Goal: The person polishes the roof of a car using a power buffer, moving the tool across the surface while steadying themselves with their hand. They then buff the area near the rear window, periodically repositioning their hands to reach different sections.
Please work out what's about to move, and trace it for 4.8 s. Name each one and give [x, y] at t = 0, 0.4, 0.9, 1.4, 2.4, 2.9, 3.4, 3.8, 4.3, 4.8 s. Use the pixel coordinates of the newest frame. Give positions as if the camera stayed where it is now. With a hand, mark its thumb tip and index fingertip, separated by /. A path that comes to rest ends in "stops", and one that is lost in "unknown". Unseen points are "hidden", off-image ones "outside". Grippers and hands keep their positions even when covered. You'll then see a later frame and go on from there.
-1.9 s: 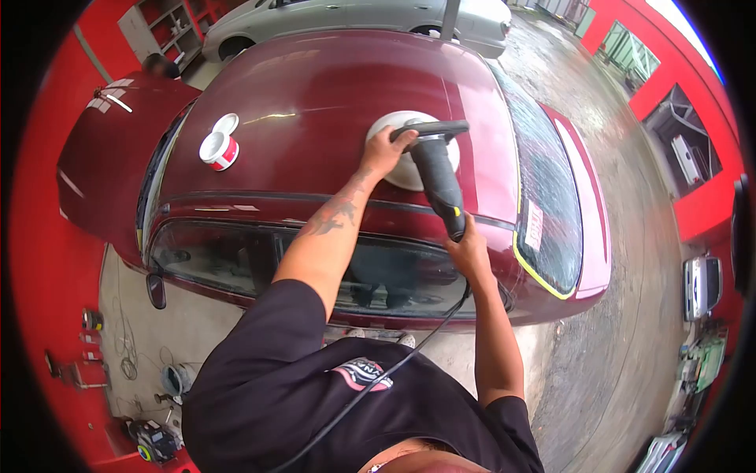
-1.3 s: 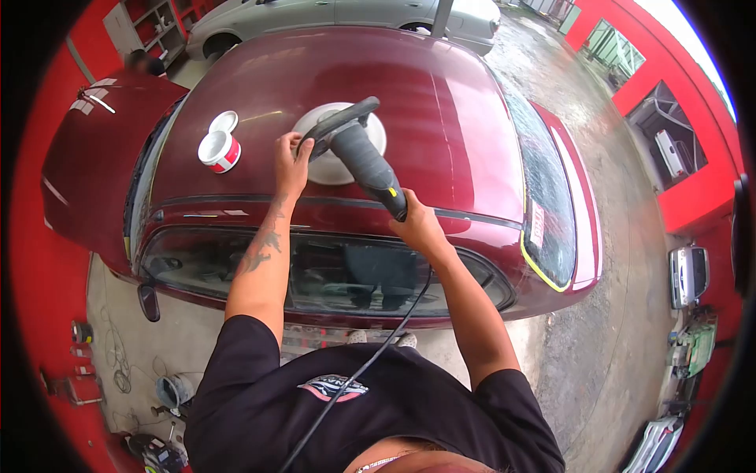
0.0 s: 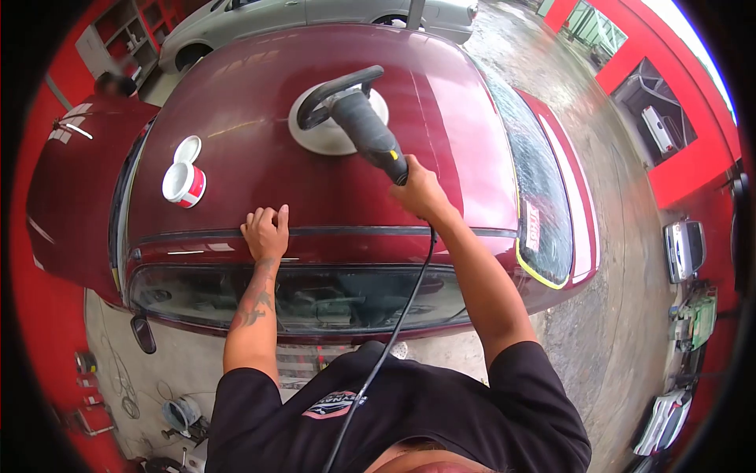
grey power buffer with white pad: [354, 118] [452, 106] [437, 83] [317, 77] [471, 99] [335, 78] [393, 102] [483, 138] [433, 128] [334, 144]
right hand: [393, 187]/[403, 163] [462, 166]/[473, 158] [444, 132]/[456, 125] [348, 123]/[358, 110] [471, 149]/[483, 144] [364, 131]/[376, 114] [423, 166]/[434, 150] [488, 202]/[496, 194] [454, 198]/[462, 185] [381, 207]/[388, 181]

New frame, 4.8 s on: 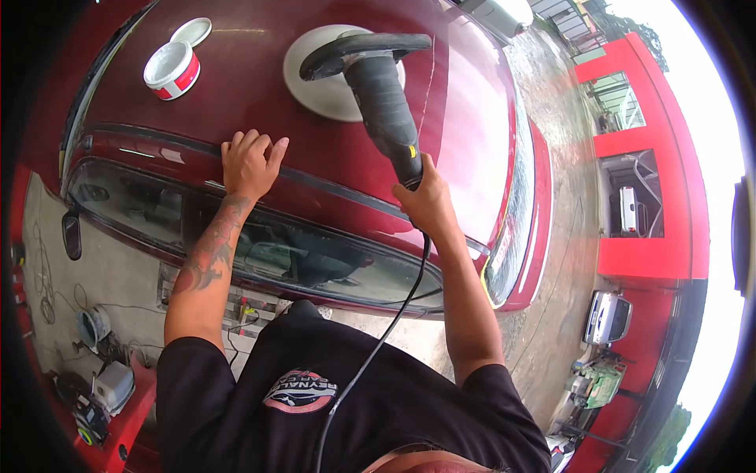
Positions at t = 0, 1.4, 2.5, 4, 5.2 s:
grey power buffer with white pad: [376, 95] [430, 158] [482, 117] [501, 179] [437, 155]
left hand: [285, 139]/[266, 153] [270, 139]/[258, 144] [278, 138]/[265, 152] [276, 129]/[259, 134] [281, 132]/[270, 128]
right hand: [398, 184]/[414, 159] [423, 258]/[443, 237] [468, 185]/[479, 179] [465, 230]/[478, 220] [406, 234]/[425, 214]

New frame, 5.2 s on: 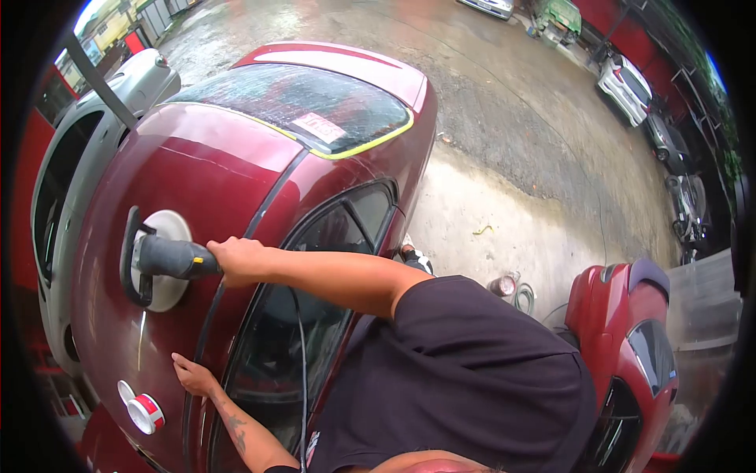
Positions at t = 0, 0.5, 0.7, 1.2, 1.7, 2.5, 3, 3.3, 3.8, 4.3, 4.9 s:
grey power buffer with white pad: [162, 257] [194, 197] [196, 197] [194, 228] [220, 160] [276, 125] [274, 120] [278, 136] [276, 129] [285, 130] [289, 132]
left hand: [173, 353]/[177, 355] [176, 348]/[190, 364] [207, 275]/[216, 282] [189, 236]/[211, 223] [222, 162]/[240, 167] [282, 125]/[290, 140] [276, 118]/[285, 136] [281, 130]/[292, 147] [276, 122]/[280, 140] [286, 123]/[290, 142] [287, 122]/[292, 144]
right hand: [229, 279]/[217, 256] [263, 219]/[254, 199] [269, 215]/[257, 195] [255, 236]/[259, 219] [270, 156]/[285, 180] [337, 178]/[319, 167] [322, 172]/[308, 172] [316, 152]/[306, 175] [292, 123]/[280, 137] [298, 127]/[286, 141] [301, 128]/[290, 149]

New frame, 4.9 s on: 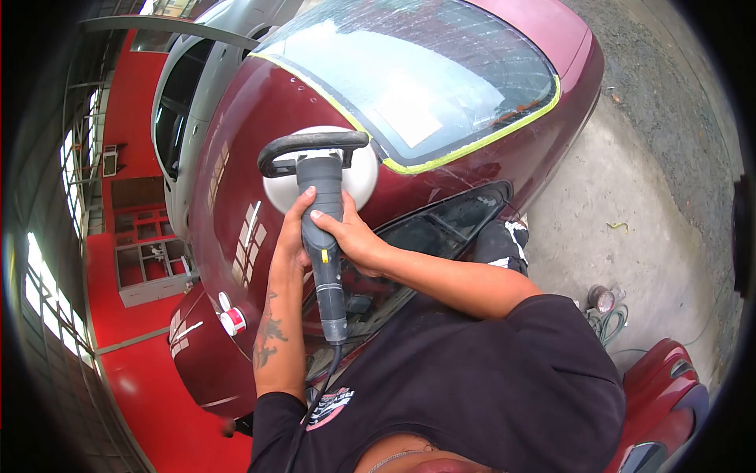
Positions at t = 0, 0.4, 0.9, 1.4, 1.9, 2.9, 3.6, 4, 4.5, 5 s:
grey power buffer with white pad: [320, 189] [323, 198] [312, 218] [312, 208] [309, 157] [311, 198] [298, 135] [282, 98] [269, 80] [268, 80]
left hand: [309, 187]/[331, 193] [310, 196]/[334, 202] [301, 222]/[325, 224] [301, 212]/[325, 217] [298, 154]/[320, 163] [302, 201]/[325, 203] [287, 135]/[318, 145] [271, 97]/[298, 106] [258, 77]/[280, 87] [257, 77]/[279, 86]
right hand: [314, 213]/[334, 192] [314, 224]/[336, 200] [307, 249]/[325, 223] [307, 240]/[327, 214] [303, 180]/[318, 164] [309, 232]/[327, 202] [313, 247]/[327, 198] [297, 179]/[307, 145] [286, 131]/[288, 113] [283, 130]/[287, 111]

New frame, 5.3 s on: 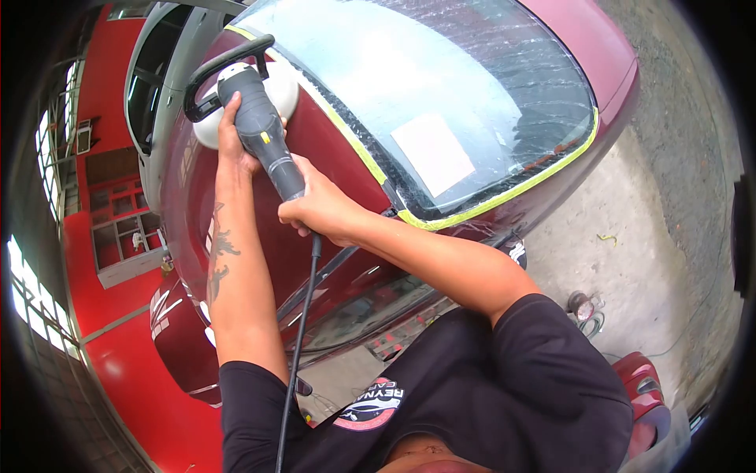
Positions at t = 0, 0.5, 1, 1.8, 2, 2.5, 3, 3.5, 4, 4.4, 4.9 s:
grey power buffer with white pad: [249, 103] [281, 169] [323, 246] [285, 302] [289, 295] [311, 233] [294, 196] [253, 100] [242, 77] [245, 84] [258, 124]
left hand: [235, 92]/[269, 102] [265, 154]/[306, 164] [311, 241]/[352, 245] [281, 296]/[314, 289] [284, 291]/[318, 283] [306, 224]/[339, 222] [284, 181]/[321, 186] [242, 90]/[275, 96] [227, 63]/[252, 72] [231, 73]/[260, 80] [249, 105]/[281, 112]
right hand: [283, 218]/[282, 162] [334, 312]/[327, 240] [373, 376]/[368, 318] [372, 381]/[348, 336] [367, 378]/[367, 318] [366, 347]/[369, 290] [349, 326]/[344, 257] [288, 200]/[286, 152] [271, 138]/[264, 112] [273, 158]/[270, 123] [299, 236]/[296, 187]

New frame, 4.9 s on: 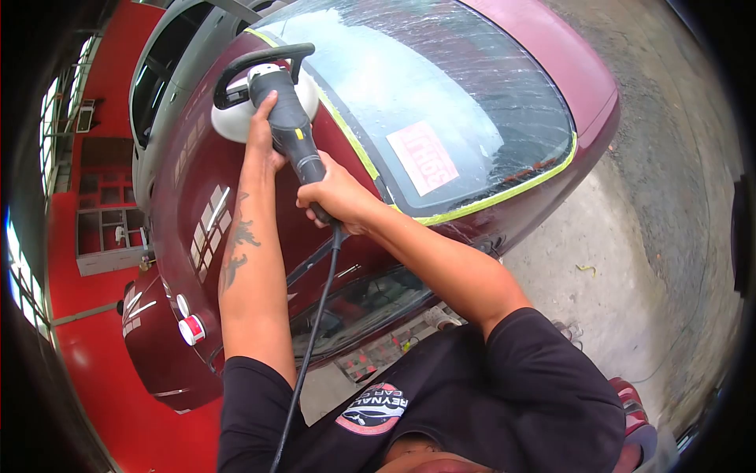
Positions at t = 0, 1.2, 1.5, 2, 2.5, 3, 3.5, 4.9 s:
grey power buffer with white pad: [278, 104] [282, 263] [251, 284] [263, 222] [293, 188] [271, 271] [297, 256] [367, 297]
left hand: [271, 90]/[295, 103] [281, 263]/[314, 260] [245, 282]/[277, 271] [253, 220]/[292, 215] [285, 188]/[323, 187] [272, 281]/[305, 268] [300, 270]/[330, 258] [386, 309]/[388, 285]
right hand: [299, 202]/[301, 163] [344, 368]/[337, 317] [330, 359]/[319, 313] [331, 314]/[329, 261] [347, 302]/[350, 249] [349, 356]/[337, 309] [369, 350]/[357, 303] [428, 403]/[426, 353]

